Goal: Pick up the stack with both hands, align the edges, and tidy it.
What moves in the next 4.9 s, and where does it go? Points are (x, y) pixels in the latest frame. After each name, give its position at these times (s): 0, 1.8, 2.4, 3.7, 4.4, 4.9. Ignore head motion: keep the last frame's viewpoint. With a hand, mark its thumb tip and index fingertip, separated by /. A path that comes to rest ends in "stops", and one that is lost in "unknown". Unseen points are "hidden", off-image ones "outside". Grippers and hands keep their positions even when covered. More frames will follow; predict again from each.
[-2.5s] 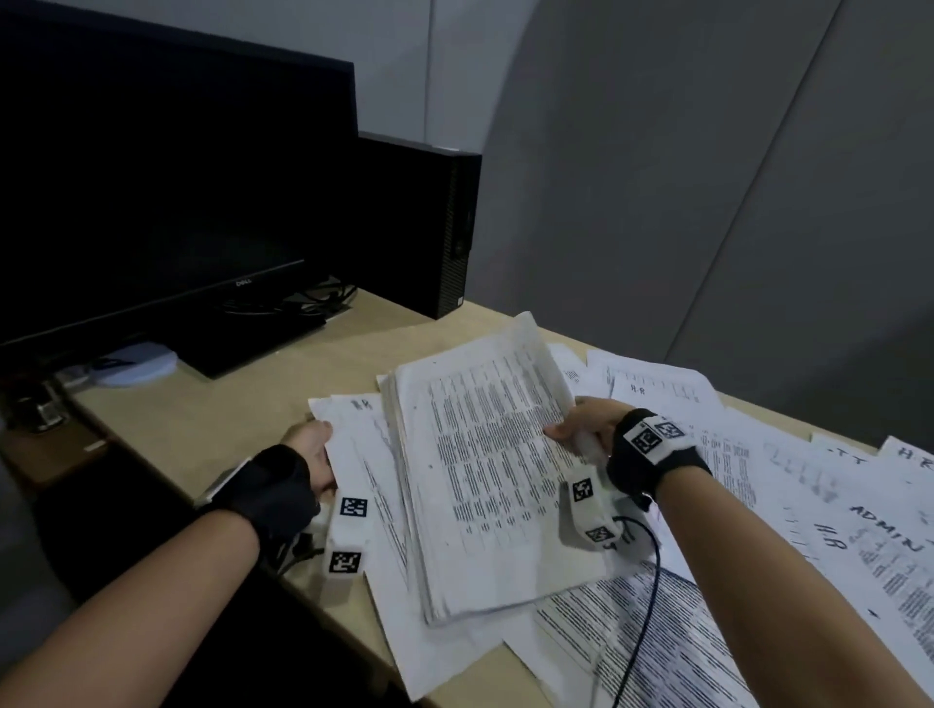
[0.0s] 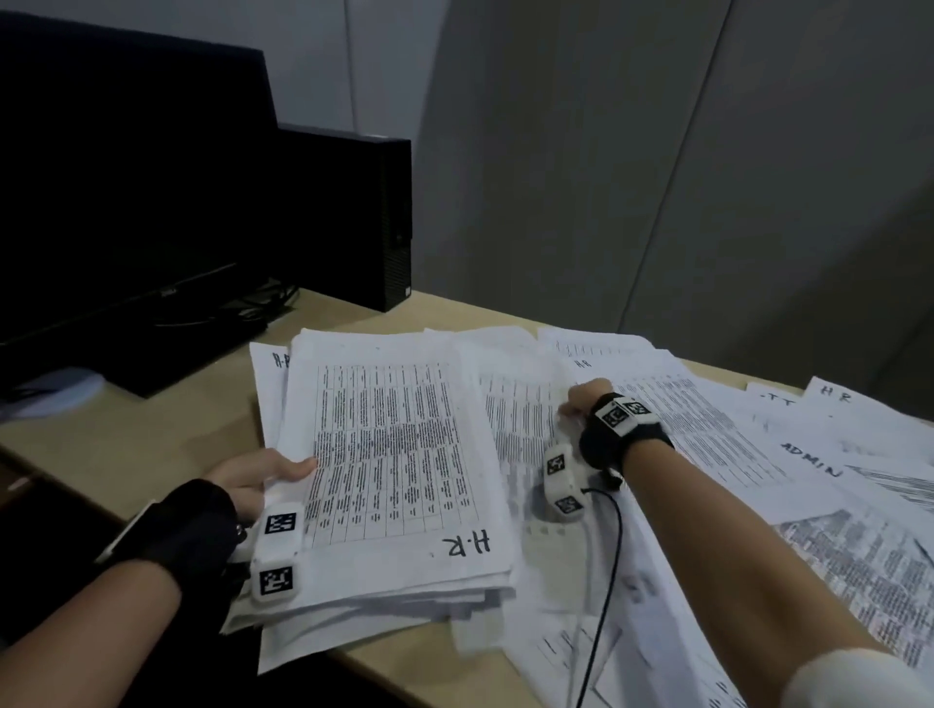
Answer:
stack of printed papers marked H.R: (391, 453) (408, 438) (398, 431) (573, 441) (578, 443) (616, 459)
left hand: (321, 473)/(319, 491) (362, 453)/(356, 457) (343, 457)/(330, 449) (530, 440)/(501, 418) (530, 442)/(502, 420) (566, 465)/(538, 446)
right hand: (567, 410)/(572, 403) (500, 434)/(506, 443) (705, 444)/(735, 444) (692, 465)/(690, 451) (735, 509)/(750, 461) (803, 527)/(876, 487)

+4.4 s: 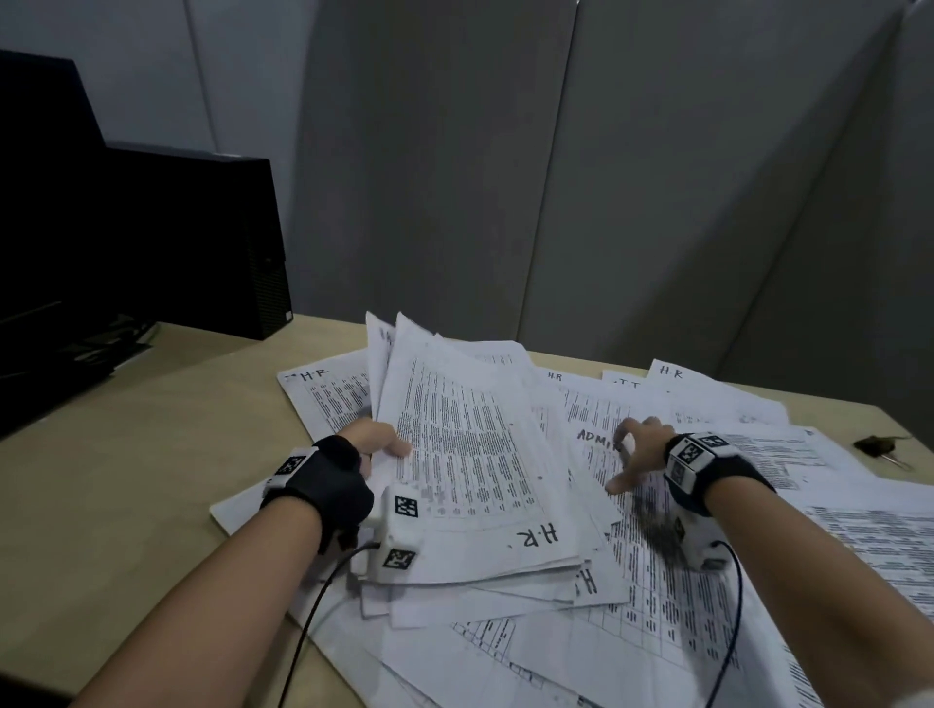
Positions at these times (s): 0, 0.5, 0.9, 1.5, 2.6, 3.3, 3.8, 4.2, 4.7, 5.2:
stack of printed papers marked H.R: (464, 450) (501, 459) (518, 494) (586, 535) (491, 420) (419, 475) (420, 472) (424, 468) (430, 468) (434, 479)
printed sheet marked H.R: (336, 397) (336, 397) (336, 397) (336, 397) (336, 397) (336, 397) (336, 397) (336, 397) (330, 351) (341, 333)
left hand: (416, 456)/(390, 438) (452, 474)/(429, 459) (461, 496)/(433, 481) (547, 518)/(526, 507) (424, 408)/(435, 412) (345, 495)/(337, 422) (321, 469)/(337, 449) (333, 446)/(344, 431) (386, 460)/(315, 415) (355, 454)/(330, 445)
right hand: (603, 488)/(615, 442) (658, 494)/(709, 449) (668, 501)/(715, 479) (664, 505)/(663, 502) (587, 435)/(575, 429) (577, 518)/(608, 491) (605, 479)/(634, 435) (561, 423)/(570, 421) (571, 424)/(569, 424) (563, 432)/(561, 419)

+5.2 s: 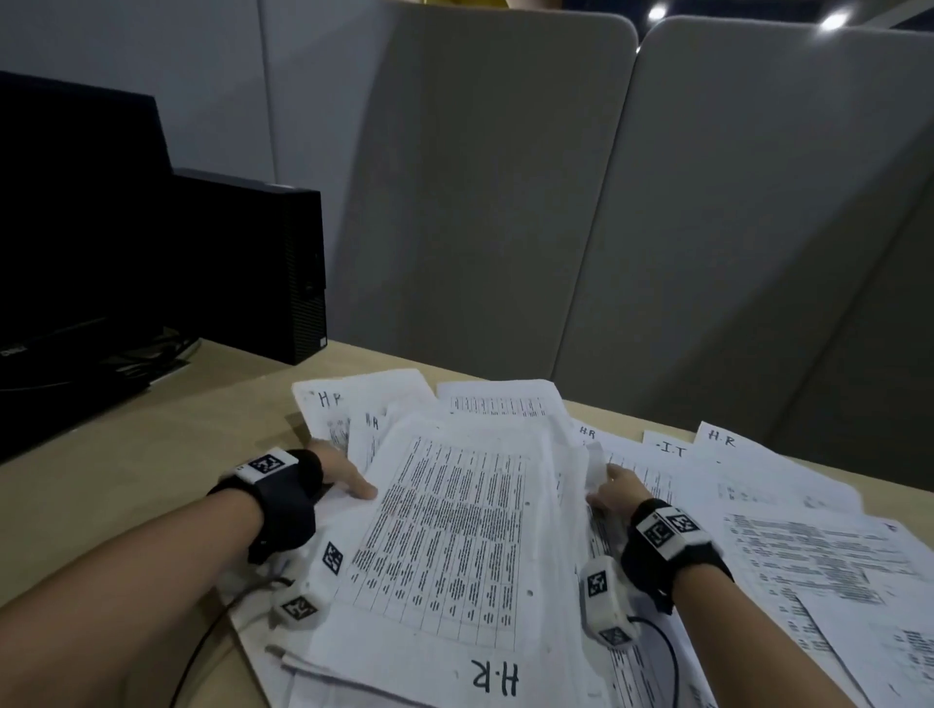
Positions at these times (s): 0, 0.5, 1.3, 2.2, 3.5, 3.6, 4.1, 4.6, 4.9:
stack of printed papers marked H.R: (450, 537) (443, 533) (449, 531) (401, 459) (400, 445) (396, 427) (431, 481) (416, 522) (411, 440)
printed sheet marked H.R: (350, 409) (330, 417) (341, 410) hidden hidden hidden hidden hidden hidden
left hand: (368, 501)/(345, 486) (378, 511)/(344, 466) (400, 508)/(376, 490) (342, 457)/(338, 455) (335, 460)/(347, 420) (336, 436)/(344, 400) (370, 438)/(359, 434) (356, 483)/(337, 482) (355, 413)/(364, 385)
right hand: (596, 500)/(595, 483) (585, 491)/(592, 490) (581, 486)/(575, 489) (558, 489)/(560, 485) (526, 431)/(519, 400) (527, 412)/(523, 368) (535, 448)/(539, 436) (499, 531)/(521, 533) (493, 499)/(503, 479)

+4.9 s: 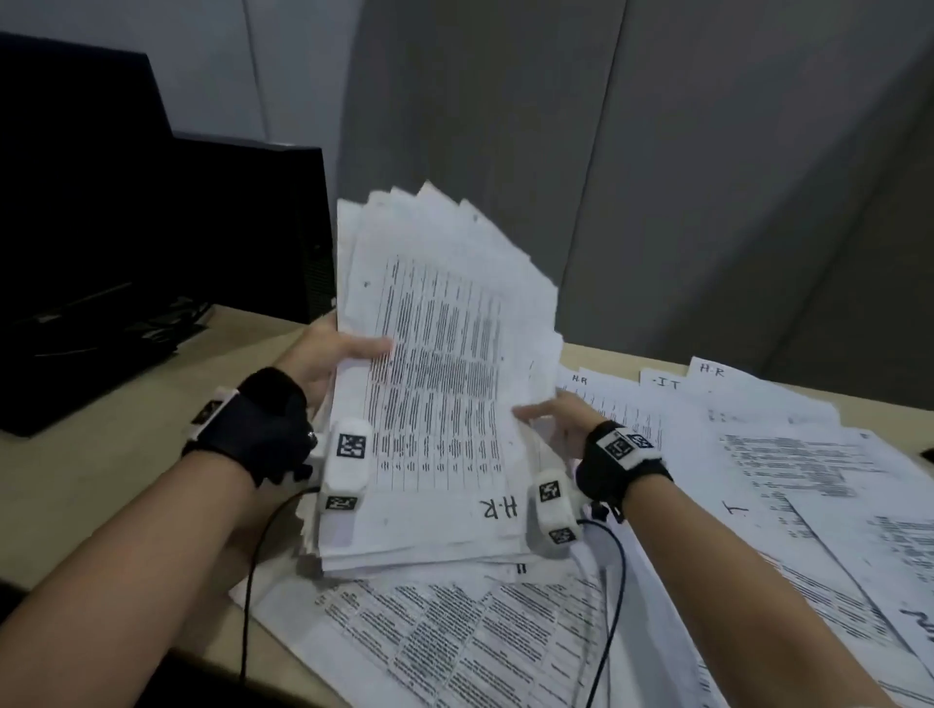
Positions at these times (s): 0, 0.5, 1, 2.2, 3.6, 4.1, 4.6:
stack of printed papers marked H.R: (438, 377) (437, 440) (436, 401) (480, 359) (471, 331) (471, 329) (447, 323)
left hand: (389, 351)/(392, 327) (378, 430)/(365, 425) (365, 405)/(378, 383) (407, 307)/(388, 260) (416, 301)/(387, 273) (405, 295)/(395, 260) (400, 343)/(387, 320)
right hand: (515, 425)/(522, 411) (505, 431)/(525, 439) (526, 423)/(515, 396) (589, 332)/(580, 295) (549, 323)/(553, 293) (553, 284)/(560, 255) (478, 376)/(494, 346)

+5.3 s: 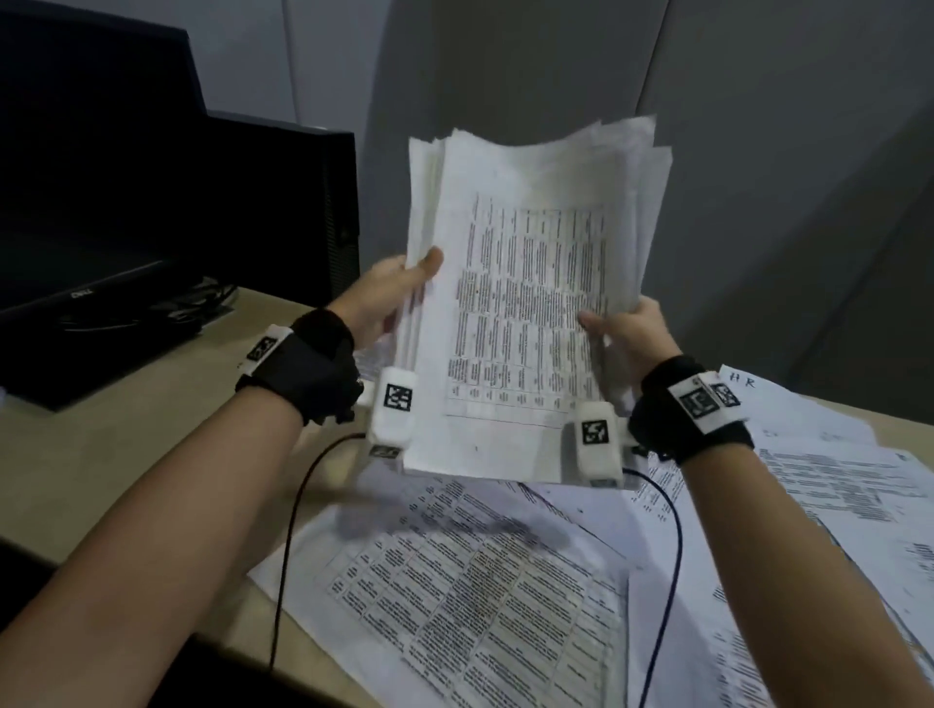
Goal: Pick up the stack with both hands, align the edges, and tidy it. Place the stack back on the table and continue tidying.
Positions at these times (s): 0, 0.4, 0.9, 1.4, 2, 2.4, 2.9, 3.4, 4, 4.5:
stack of printed papers marked H.R: (525, 304) (523, 428) (494, 395) (469, 421) (456, 390) (488, 443) (425, 466) (549, 393) (611, 464) (552, 446)
loose sheet with dense printed table: (474, 591) (474, 591) (474, 591) (448, 595) (412, 560) (382, 541) hidden hidden hidden hidden
loose printed sheet: (347, 350) (362, 350) (379, 360) (380, 352) hidden hidden hidden hidden hidden hidden
left hand: (442, 247)/(447, 269) (412, 404)/(394, 380) (391, 432)/(396, 434) (358, 478)/(374, 433) (322, 529)/(323, 442) (344, 442)/(286, 402) (344, 382)/(332, 413) (491, 399)/(477, 379) (574, 447)/(549, 419) (505, 434)/(488, 422)
right hand: (578, 317)/(587, 303) (574, 432)/(581, 423) (551, 380)/(558, 379) (508, 400)/(524, 400) (504, 363)/(518, 357) (551, 428)/(548, 429) (482, 444)/(492, 452) (608, 397)/(629, 368) (659, 479)/(682, 468) (595, 435)/(605, 421)

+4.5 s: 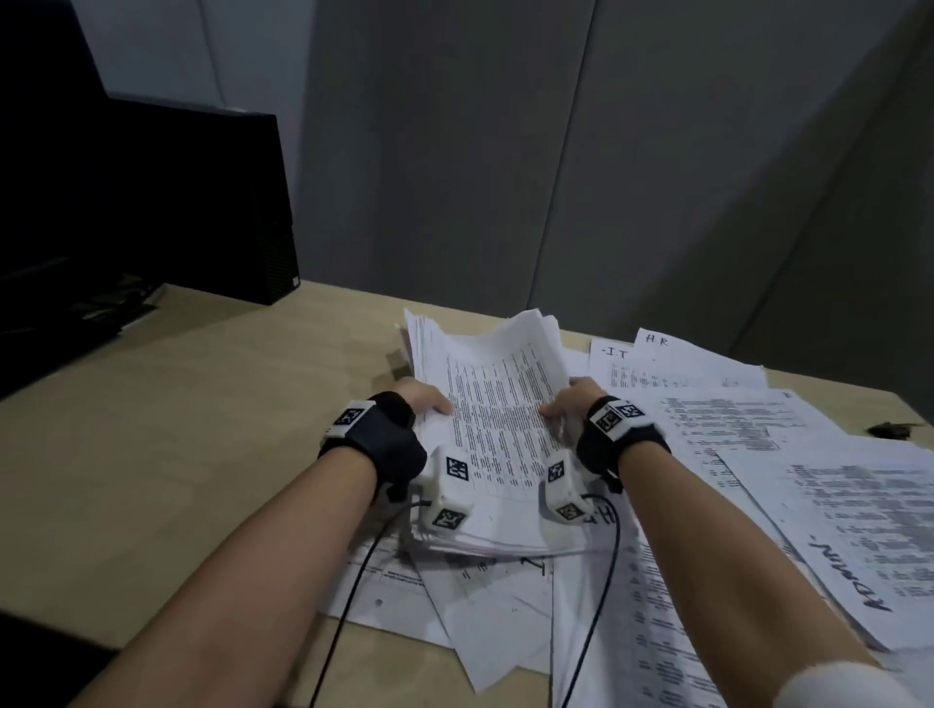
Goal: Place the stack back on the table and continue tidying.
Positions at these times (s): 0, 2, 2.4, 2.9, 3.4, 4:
stack of printed papers marked H.R: (493, 426) (612, 360) (574, 438) (570, 439) (571, 432) (567, 452)
printed sheet marked ADMIN: hidden (466, 472) (424, 429) (429, 401) (453, 385) (448, 374)
left hand: (445, 417)/(430, 408) (454, 453)/(412, 409) (401, 448)/(373, 439) (381, 369)/(383, 364) (408, 409)/(402, 410) (424, 407)/(404, 401)
right hand: (534, 412)/(546, 399) (674, 389)/(668, 384) (641, 450)/(642, 439) (643, 451)/(642, 430) (638, 447)/(645, 439) (634, 458)/(626, 437)

